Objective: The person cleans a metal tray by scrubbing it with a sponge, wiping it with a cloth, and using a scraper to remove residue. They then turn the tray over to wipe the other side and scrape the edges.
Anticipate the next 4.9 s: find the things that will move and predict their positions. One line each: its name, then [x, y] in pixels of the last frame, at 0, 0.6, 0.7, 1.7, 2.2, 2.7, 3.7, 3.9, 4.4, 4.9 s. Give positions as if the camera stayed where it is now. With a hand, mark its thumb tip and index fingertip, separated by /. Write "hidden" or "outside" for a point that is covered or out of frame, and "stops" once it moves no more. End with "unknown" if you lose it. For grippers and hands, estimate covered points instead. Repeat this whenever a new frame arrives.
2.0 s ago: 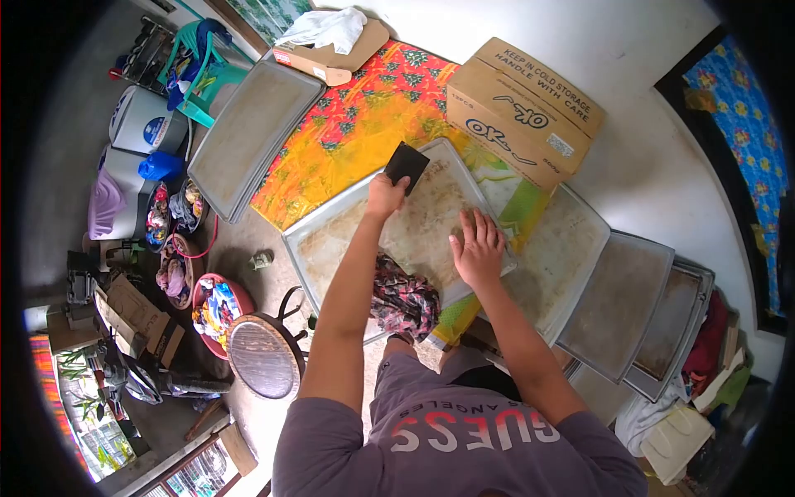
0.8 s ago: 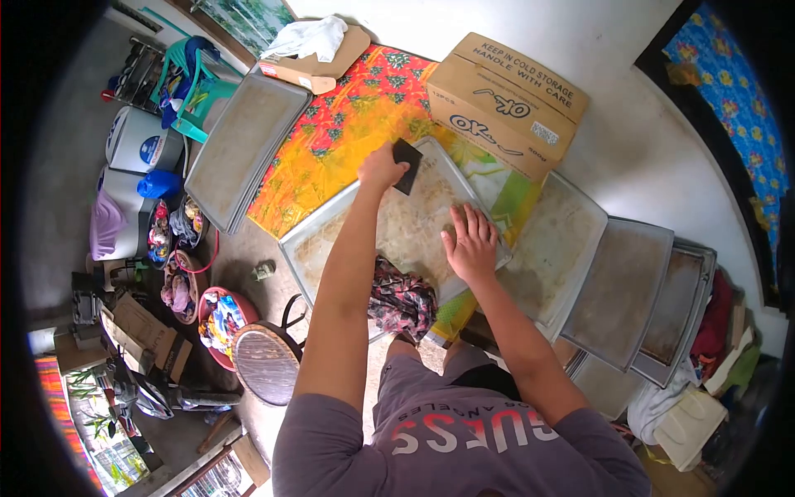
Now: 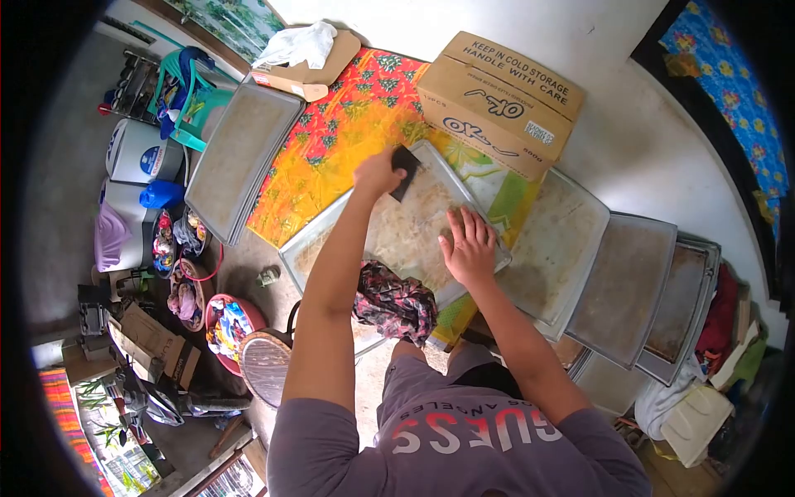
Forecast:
large metal baking tray: [395, 242] [396, 244] [397, 245] [380, 247] [377, 250] [375, 248] [374, 252] stops
black square scraper: [404, 171] [427, 189] [415, 178] [431, 219] [416, 163] [423, 157] [419, 160] [407, 215] [379, 170] [349, 157]
left hand: [406, 175]/[395, 157] [425, 195]/[415, 175] [419, 183]/[404, 165] [424, 234]/[415, 225] [383, 259]/[357, 245] [384, 258]/[360, 245] [380, 256]/[360, 244] [378, 255]/[359, 243] [305, 318]/[303, 319] [323, 328]/[325, 318]
right hand: [444, 238]/[453, 211] [443, 238]/[456, 211] [444, 238]/[460, 213] [432, 214]/[445, 189] [412, 179]/[423, 154] [420, 172]/[428, 145] [414, 176]/[423, 148] [407, 227]/[409, 199] [387, 165]/[393, 155] [358, 334]/[345, 314]

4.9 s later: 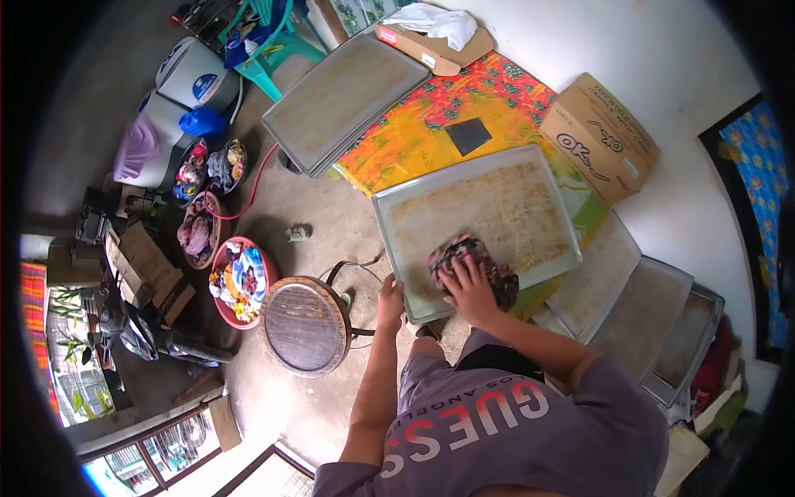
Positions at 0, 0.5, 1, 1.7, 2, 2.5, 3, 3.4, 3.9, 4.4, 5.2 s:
large metal baking tray: [475, 226] [473, 230] [475, 227] [483, 237] [481, 237] [490, 238] [515, 229] [489, 192] [509, 179] [497, 169] [492, 176]
pink and black floral cloth: [472, 270] [498, 179] [573, 262] [520, 212] [455, 297] [616, 270] [619, 247] [508, 248] [499, 176] [529, 170] [476, 233]
left hand: [401, 283]/[401, 275] [399, 281]/[399, 281] [396, 277]/[394, 279] [381, 305]/[403, 300] [372, 302]/[393, 300] [447, 322]/[445, 288] [436, 275]/[439, 264] [414, 184]/[401, 168] [450, 170]/[414, 175] [445, 152]/[416, 160] [440, 137]/[411, 146]
right hand: [448, 293]/[444, 269] [473, 177]/[475, 157] [561, 265]/[567, 247] [480, 205]/[485, 184] [435, 323]/[426, 319] [623, 259]/[623, 246] [637, 243]/[643, 228] [482, 247]/[487, 219] [455, 161]/[466, 140] [568, 152]/[575, 146] [486, 207]/[490, 192]

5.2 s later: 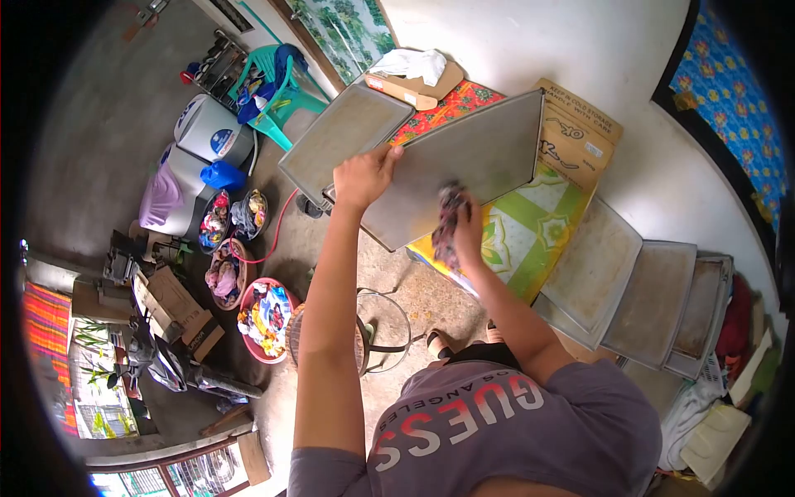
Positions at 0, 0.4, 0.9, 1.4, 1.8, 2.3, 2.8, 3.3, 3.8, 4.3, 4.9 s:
pink and black floral cloth: [450, 224] [423, 192] [373, 216] [329, 224] [406, 284] [410, 241] [394, 175] [481, 153] [464, 163] [502, 130] [502, 183]
left hand: [400, 149]/[385, 162] [393, 141]/[384, 157] [398, 154]/[393, 155] [397, 156]/[392, 162] [397, 152]/[391, 157] [399, 151]/[389, 158] [380, 132]/[399, 157] [398, 145]/[386, 160] [401, 154]/[391, 160] stops
right hand: [459, 205]/[463, 193] [370, 191]/[381, 163] [341, 236]/[331, 222] [317, 228]/[312, 219] [392, 276]/[385, 260] [380, 259]/[370, 250] [388, 191]/[376, 181] [461, 158]/[457, 130] [478, 123]/[499, 113] [497, 112]/[515, 91] [517, 159]/[531, 156]

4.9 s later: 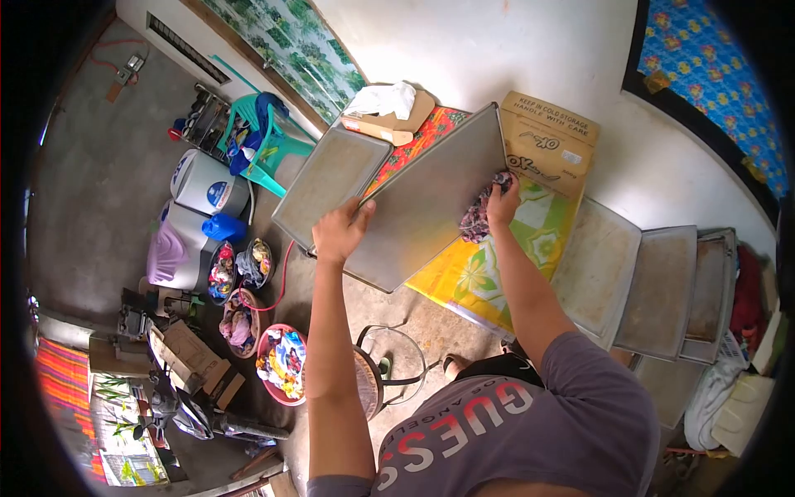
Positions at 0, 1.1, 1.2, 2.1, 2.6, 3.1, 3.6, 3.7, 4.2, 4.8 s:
pink and black floral cloth: [484, 209] [440, 243] [444, 220] [397, 223] [485, 153] [486, 191] [487, 173] [488, 194] [394, 298] [499, 180]
left hand: [373, 204]/[362, 208] [367, 198]/[360, 206] [362, 194]/[361, 200] [362, 199]/[364, 212] [369, 206]/[362, 220] [371, 205]/[364, 217] [369, 204]/[363, 212] [367, 202]/[360, 210] [362, 197]/[356, 211] [364, 220]/[350, 238]
right hand: [495, 183]/[509, 176] [456, 215]/[471, 210] [444, 205]/[465, 199] [387, 231]/[370, 220] [488, 138]/[495, 117] [494, 161]/[501, 154] [496, 138]/[506, 134] [499, 160]/[507, 156] [403, 280]/[404, 283] [511, 173]/[519, 155]

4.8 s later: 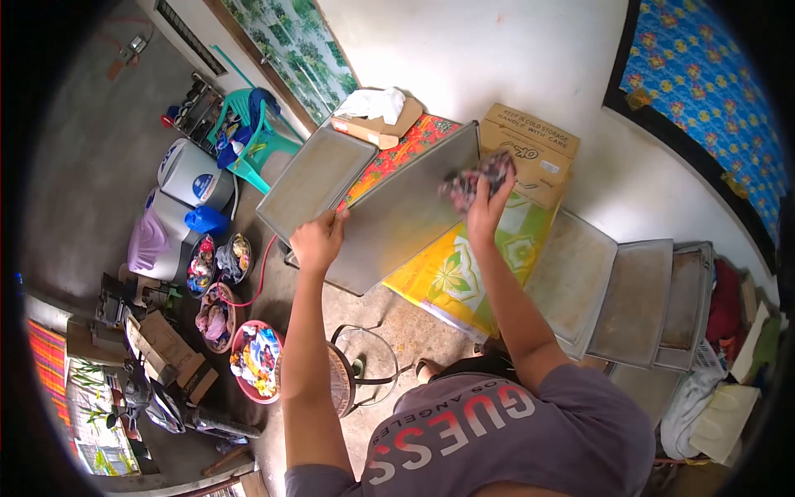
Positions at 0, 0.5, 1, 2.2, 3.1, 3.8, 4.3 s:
large metal baking tray: [395, 209] [392, 224] [345, 195] [371, 222] [361, 220] [339, 225] [334, 229]
pink and black floral cloth: [476, 181] [487, 197] [422, 285] [443, 149] [368, 282] [424, 275] [399, 323]
left hand: [346, 212]/[332, 228] [326, 247]/[317, 268] [275, 257]/[291, 278] [321, 296]/[334, 302] [317, 295]/[334, 286] [314, 302]/[327, 296] [318, 301]/[332, 295]
right hand: [487, 175]/[496, 160] [491, 183]/[504, 177] [421, 273]/[425, 272] [403, 136]/[413, 118] [360, 328]/[347, 319] [423, 319]/[412, 314] [394, 341]/[391, 334]

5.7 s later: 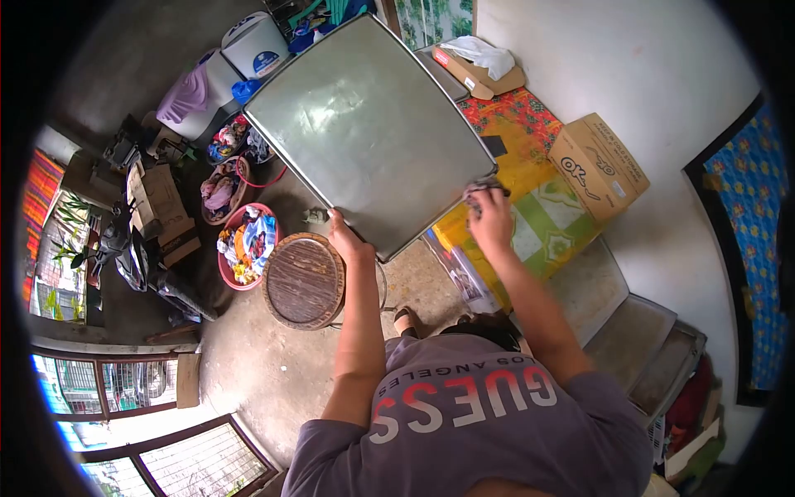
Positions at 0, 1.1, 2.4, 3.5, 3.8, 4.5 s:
large metal baking tray: [370, 134] [443, 130] [421, 184] [418, 175] [421, 163] [427, 156]
pink and black floral cloth: [483, 194] [527, 201] [511, 211] [534, 208] [516, 167] [466, 213]
left hand: [329, 209]/[344, 204] [374, 184]/[381, 190] [306, 132]/[320, 137] [301, 147]/[302, 144] [396, 140]/[374, 143] [392, 135]/[366, 141]
right hand: [474, 209]/[475, 193] [532, 164]/[525, 165] [500, 178]/[497, 173] [549, 201]/[566, 192] [516, 166]/[545, 153] [475, 203]/[484, 192]

